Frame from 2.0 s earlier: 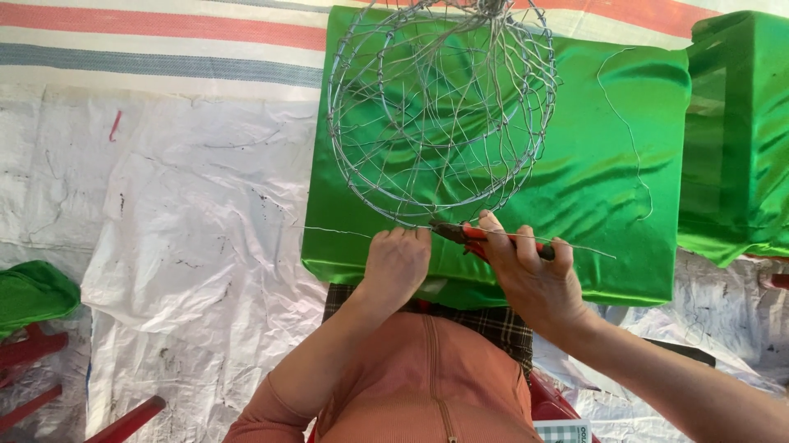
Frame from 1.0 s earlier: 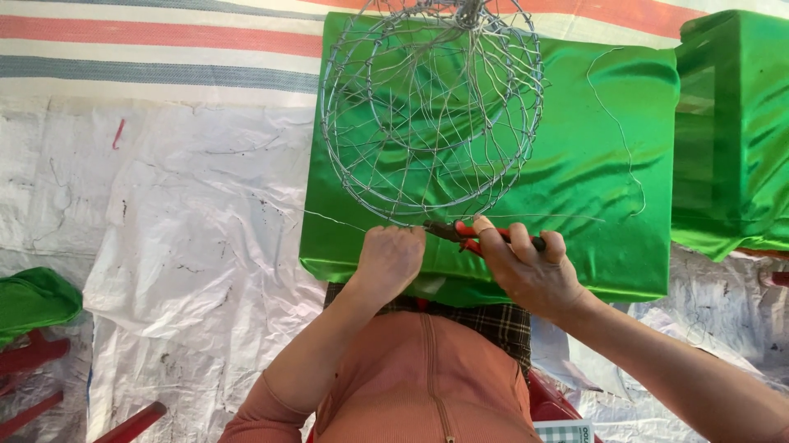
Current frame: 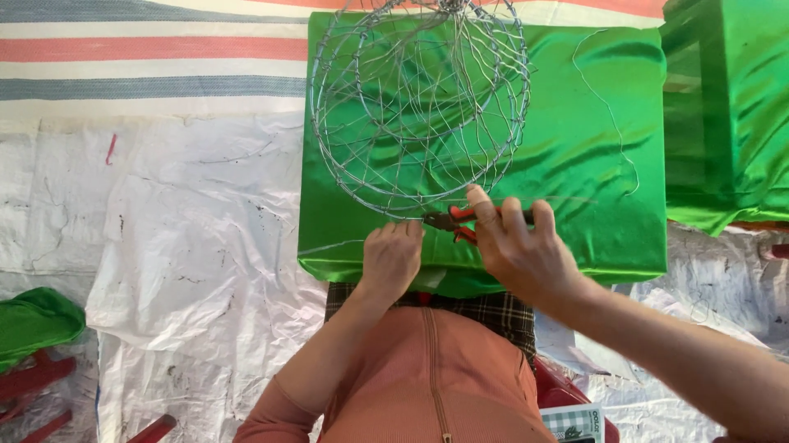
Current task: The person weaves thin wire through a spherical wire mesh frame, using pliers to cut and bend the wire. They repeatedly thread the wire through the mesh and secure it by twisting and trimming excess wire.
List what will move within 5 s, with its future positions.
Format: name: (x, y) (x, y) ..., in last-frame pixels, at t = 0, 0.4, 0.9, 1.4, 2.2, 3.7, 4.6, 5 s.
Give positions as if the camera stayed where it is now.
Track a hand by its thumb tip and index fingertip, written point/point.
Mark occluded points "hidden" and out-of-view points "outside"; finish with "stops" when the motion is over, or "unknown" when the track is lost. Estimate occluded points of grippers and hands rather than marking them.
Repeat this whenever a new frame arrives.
spherical wire mesh frame: (420, 106) (418, 102) (415, 100) (416, 104) (412, 105) (413, 109) (407, 95) (408, 96)
red and black pliers: (466, 224) (520, 235) (527, 226) stops
long thin wire strand: (401, 225) (398, 226) (393, 226) (388, 230) (359, 232) (369, 236) (353, 232) (353, 230)
left hand: (416, 233)/(412, 239) (424, 232)/(416, 237) (424, 234)/(414, 232) (422, 235)/(416, 236) (425, 229)/(431, 208) (423, 237)/(420, 220) (440, 203)/(444, 185) (438, 202)/(433, 197)
right hand: (492, 218)/(489, 218) (533, 248)/(543, 240) (475, 241)/(473, 224) (431, 216)/(416, 207) (449, 213)/(447, 213) (441, 219)/(437, 211) (439, 151)/(424, 148) (429, 168)/(423, 168)

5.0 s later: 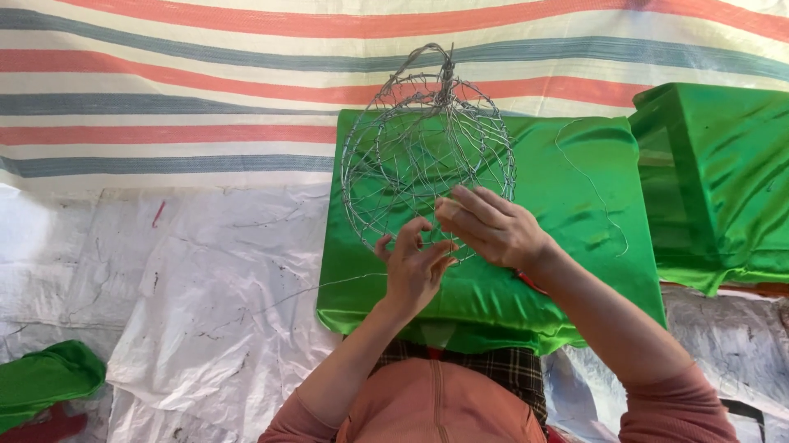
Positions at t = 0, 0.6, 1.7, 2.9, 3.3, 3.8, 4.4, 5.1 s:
left hand: (453, 253)/(450, 248) (447, 258)/(440, 256) (452, 246)/(442, 233) (449, 246)/(448, 224) (446, 248)/(446, 225) (450, 251)/(445, 238) (446, 246)/(438, 246) (442, 251)/(436, 254)
right hand: (446, 219)/(441, 219) (459, 200)/(460, 200) (468, 218)/(439, 222) (472, 259)/(465, 251) (441, 251)/(454, 255) (469, 304)/(476, 310) (450, 303)/(451, 290) (443, 195)/(449, 225)

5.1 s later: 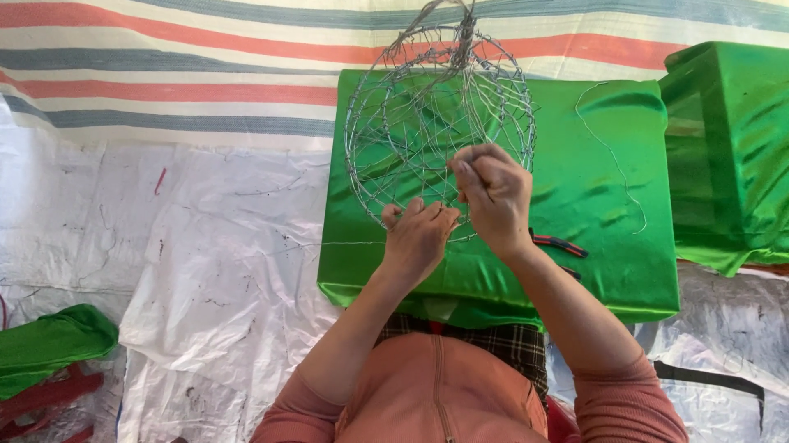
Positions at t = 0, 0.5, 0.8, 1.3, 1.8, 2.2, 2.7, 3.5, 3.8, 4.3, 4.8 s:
long thin wire strand: (377, 242) (381, 263) (382, 262) (384, 260) (369, 262) (411, 254) (413, 254) (413, 255) (414, 252) (417, 255) (421, 251)
left hand: (453, 224)/(447, 226) (462, 227)/(447, 226) (463, 225)/(450, 227) (464, 227)/(451, 231) (451, 214)/(452, 194) (459, 153)/(444, 152) (446, 153)/(445, 147) (460, 176)/(449, 171) (458, 171)/(446, 170) stops
right hand: (458, 162)/(463, 196) (457, 233)/(466, 221) (453, 235)/(463, 217) (451, 205)/(474, 191) (467, 190)/(472, 175) (466, 175)/(462, 163) (460, 170)/(463, 154) (454, 152)/(463, 159) (495, 196)/(492, 175) (463, 196)/(447, 190) (469, 154)/(459, 139)

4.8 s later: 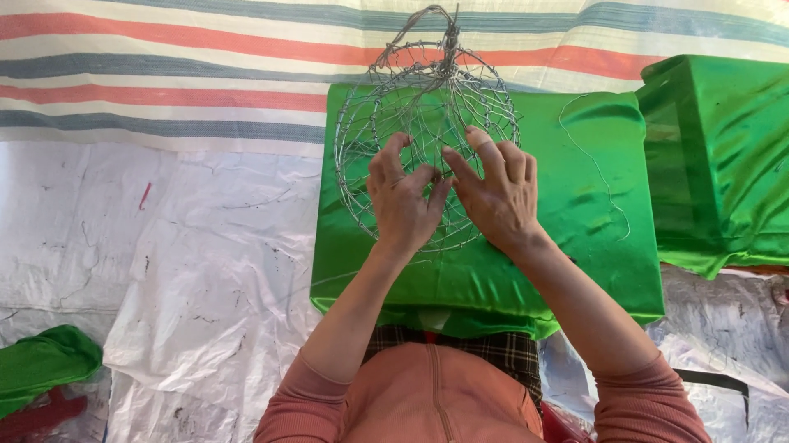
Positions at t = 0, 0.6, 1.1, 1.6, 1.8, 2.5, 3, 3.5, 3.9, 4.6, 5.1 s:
long thin wire strand: (412, 262) (364, 262) (357, 268) (361, 265) (362, 262) (354, 269) (360, 261) (357, 267) (358, 271) (360, 267) (356, 272)
right hand: (456, 166)/(445, 152) (447, 162)/(443, 168) (463, 217)/(451, 169) (446, 195)/(446, 195) (451, 193)/(446, 193) (455, 187)/(453, 198) (447, 161)/(448, 163) (443, 179)/(481, 153) (451, 164)/(457, 147) (444, 155)/(452, 158) (442, 151)/(440, 159)

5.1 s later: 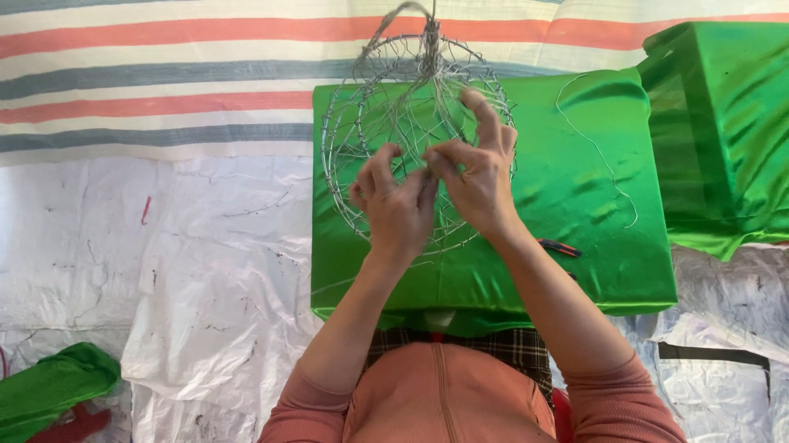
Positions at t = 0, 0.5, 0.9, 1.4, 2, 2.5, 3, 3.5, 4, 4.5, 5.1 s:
spherical wire mesh frame: (419, 143) (417, 149) (417, 149) (421, 128) (413, 140) (406, 139) (403, 145) (402, 161) (421, 139) (416, 115) (485, 75)
red and black pliers: (549, 250) (549, 250) (549, 250) (549, 250) (532, 234) (546, 239) (492, 301) (458, 303) (453, 271) (451, 229) (518, 196)
long thin wire strand: (353, 278) (357, 278) (357, 278) (338, 261) (312, 236) (298, 235) (294, 243) (302, 269) (293, 196) (282, 111) hidden
left hand: (434, 174)/(427, 179) (438, 323)/(444, 318) (416, 317)/(417, 304) (431, 247)/(418, 229) (412, 239)/(396, 239) (398, 229)/(396, 236) (401, 237)/(397, 241) (399, 265)/(399, 267) (416, 232)/(411, 234) (337, 218)/(333, 209) (393, 151)/(372, 112)
right hand: (430, 149)/(428, 158) (525, 238)/(526, 228) (460, 256)/(470, 240) (435, 215)/(451, 212) (530, 250)/(543, 244) (543, 256)/(555, 246) (499, 364)/(496, 327) (460, 337)/(445, 313) (446, 308)/(439, 291) (450, 256)/(447, 259) (513, 238)/(509, 236)

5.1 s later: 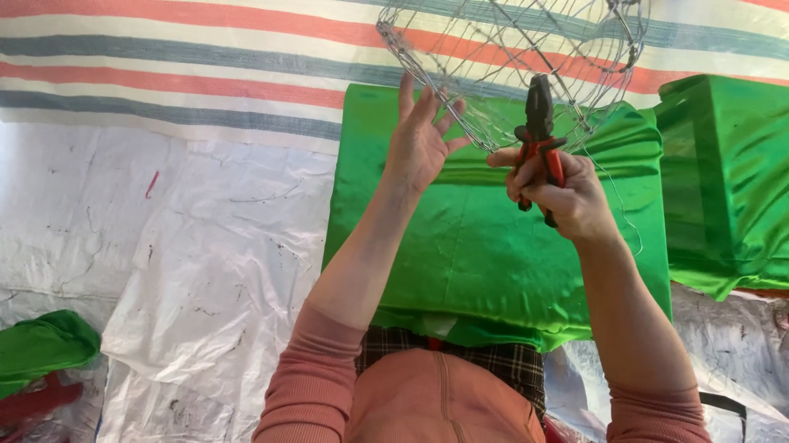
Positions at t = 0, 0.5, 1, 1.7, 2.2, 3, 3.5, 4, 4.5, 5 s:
spherical wire mesh frame: (518, 43) (500, 110) (470, 138) (471, 129) (474, 129) (483, 129) (485, 130) (485, 122) (478, 131) (474, 137)
red and black pliers: (539, 145) (528, 200) (498, 234) (484, 239) (512, 233) (541, 240) (549, 244) (535, 243) (543, 257) (527, 255)
long thin wire strand: hidden hidden hidden hidden (359, 235) (379, 248) (386, 251) hidden hidden hidden
left hand: (430, 96)/(407, 73) (420, 189)/(400, 164) (469, 184)/(471, 174) (450, 211)/(462, 188) (464, 205)/(471, 196) (487, 206)/(487, 195) (501, 206)/(500, 198) (499, 199)/(503, 202) (484, 227)/(498, 219) (466, 233)/(485, 240)
right hand: (526, 193)/(523, 189) (522, 253)/(515, 244) (491, 282)/(489, 279) (469, 287)/(465, 284) (506, 293)/(488, 273) (538, 296)/(528, 266) (549, 297)/(543, 270) (527, 297)/(509, 264) (551, 317)/(529, 301) (533, 293)/(513, 276)

